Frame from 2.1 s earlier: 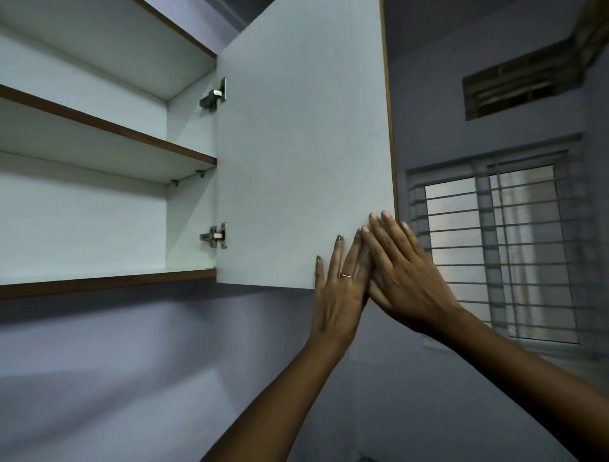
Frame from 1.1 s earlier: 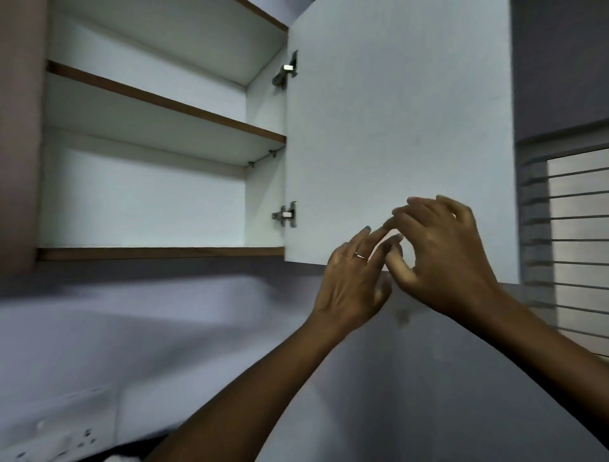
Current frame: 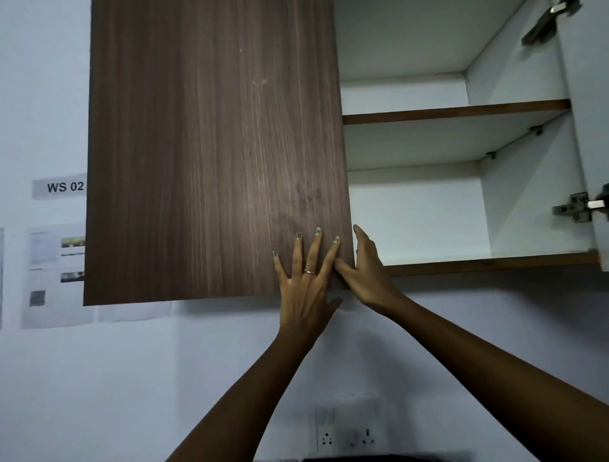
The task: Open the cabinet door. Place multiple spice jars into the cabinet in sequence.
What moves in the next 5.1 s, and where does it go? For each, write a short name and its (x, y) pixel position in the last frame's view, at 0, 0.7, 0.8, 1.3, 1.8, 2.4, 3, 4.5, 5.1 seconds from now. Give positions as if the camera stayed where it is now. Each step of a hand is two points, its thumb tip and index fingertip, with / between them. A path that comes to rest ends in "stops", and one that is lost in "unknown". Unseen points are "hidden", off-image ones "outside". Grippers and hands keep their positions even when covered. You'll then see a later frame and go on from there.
brown wood-grain cabinet door: (217, 143) (219, 144) (220, 131) (210, 49) outside hidden hidden hidden hidden
left hand: (343, 300)/(330, 238) (341, 290)/(328, 236) (341, 293)/(336, 238) (330, 290)/(352, 211) (234, 319)/(240, 190) unknown
right hand: (334, 256)/(352, 224) (337, 256)/(346, 220) (339, 257)/(349, 219) (328, 271)/(338, 208) (164, 299)/(212, 189) unknown

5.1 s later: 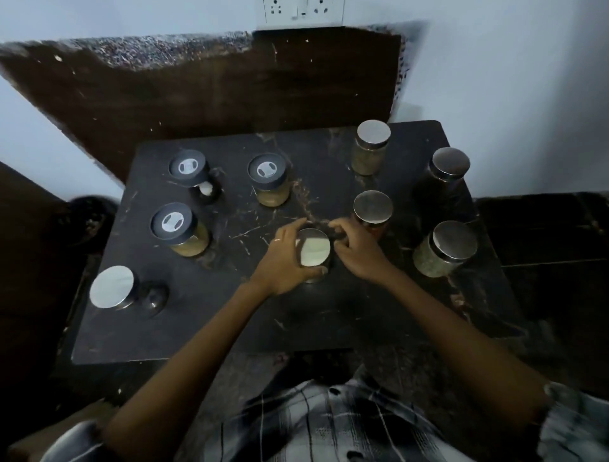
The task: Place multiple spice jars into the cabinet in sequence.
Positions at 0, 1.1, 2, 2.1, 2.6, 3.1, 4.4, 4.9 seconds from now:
steel-lidded cinnamon jar: (313, 255) (291, 165) (257, 64) (251, 63) (279, 68) (289, 55) hidden hidden
left hand: (324, 271)/(304, 219) (301, 161)/(285, 115) (266, 85)/(288, 93) (256, 78)/(289, 85) (253, 76)/(290, 75) (275, 93)/(291, 69) unknown
right hand: (338, 243)/(330, 226) (323, 172)/(302, 176) (270, 119)/(307, 88) (288, 103)/(295, 83) (276, 136)/(318, 66) (281, 133)/(336, 53) unknown

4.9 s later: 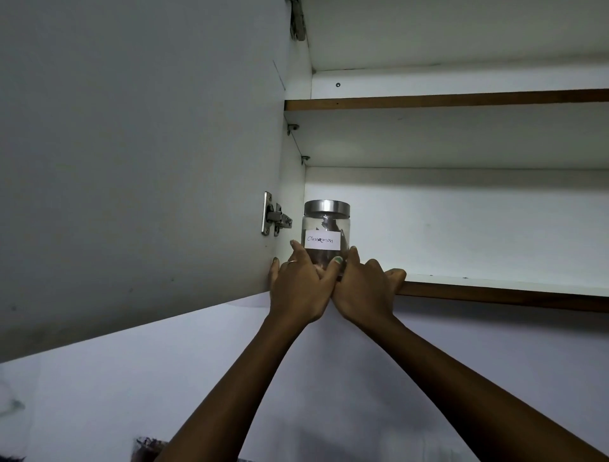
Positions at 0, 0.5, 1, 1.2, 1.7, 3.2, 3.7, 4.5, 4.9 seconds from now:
left hand: (333, 252)/(293, 235) (324, 258)/(285, 236) (349, 314)/(318, 267) (419, 434)/(414, 371) unknown
right hand: (326, 261)/(350, 252) (332, 274)/(355, 244) (347, 319)/(344, 275) (414, 442)/(391, 389) outside unknown

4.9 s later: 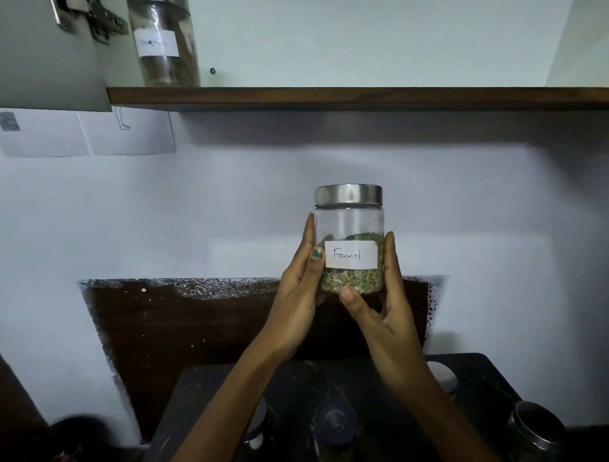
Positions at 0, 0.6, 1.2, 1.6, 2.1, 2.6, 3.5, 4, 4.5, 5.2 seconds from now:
steel-lidded green fennel jar: (350, 239) (308, 122) outside (224, 36) stops
steel-lidded red chilli powder jar: outside outside outside outside outside outside outside outside (454, 418) (373, 223)
left hand: (324, 253)/(317, 211) (291, 166)/(278, 111) (221, 47)/outside (213, 67)/(194, 33) (214, 76)/(200, 56) (243, 140)/(226, 101) outside/(442, 405) outside (468, 450)/(438, 394) (373, 213)/(371, 203)
right hand: (342, 289)/(383, 231) (298, 193)/(370, 135) (209, 52)/outside (222, 78)/(258, 28) (222, 77)/(261, 37) (255, 135)/(253, 96) outside/(515, 455) outside (474, 442)/(471, 419) (392, 242)/(385, 216)

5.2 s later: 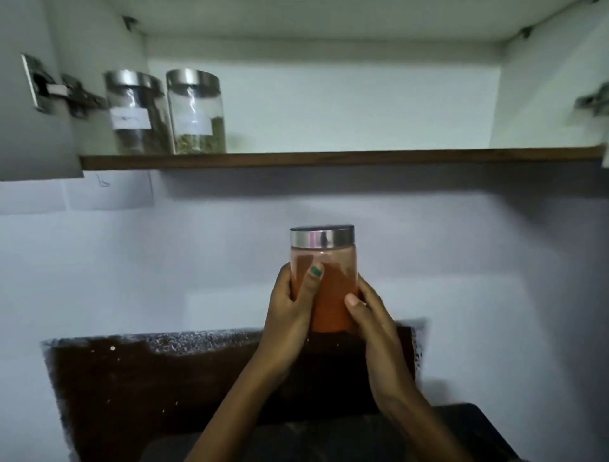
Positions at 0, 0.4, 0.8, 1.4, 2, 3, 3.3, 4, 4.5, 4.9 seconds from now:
steel-lidded red chilli powder jar: (324, 279) (301, 265) (277, 252) (279, 246) (299, 179) (250, 109) (249, 109) hidden hidden hidden
left hand: (319, 272)/(325, 258) (277, 255)/(302, 247) (265, 250)/(279, 236) (244, 241)/(269, 222) (292, 223)/(267, 172) (272, 124)/(232, 115) (274, 120)/(225, 118) (332, 277)/(316, 241) (441, 431)/(430, 390) outside/(483, 438)
right hand: (342, 298)/(340, 270) (308, 294)/(323, 265) (277, 304)/(308, 254) (254, 302)/(308, 236) (262, 232)/(332, 174) (245, 149)/(280, 116) (248, 150)/(278, 124) (322, 258)/(314, 247) (434, 407)/(428, 401) outside/(503, 428)

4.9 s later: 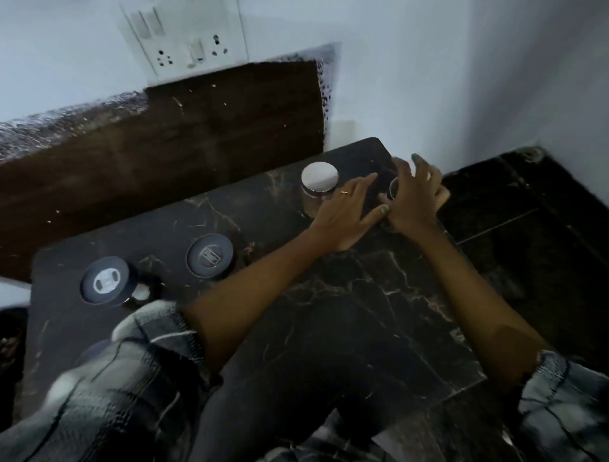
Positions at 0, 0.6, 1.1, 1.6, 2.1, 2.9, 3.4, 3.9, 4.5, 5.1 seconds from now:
steel-lidded cloves jar: (396, 193) (403, 205) (381, 183) outside hidden hidden hidden hidden hidden hidden
left hand: (384, 204)/(372, 171) (402, 236)/(393, 176) (385, 210)/(367, 146) outside unknown
right hand: (380, 191)/(395, 156) (387, 222)/(413, 186) (361, 202)/(404, 153) outside unknown

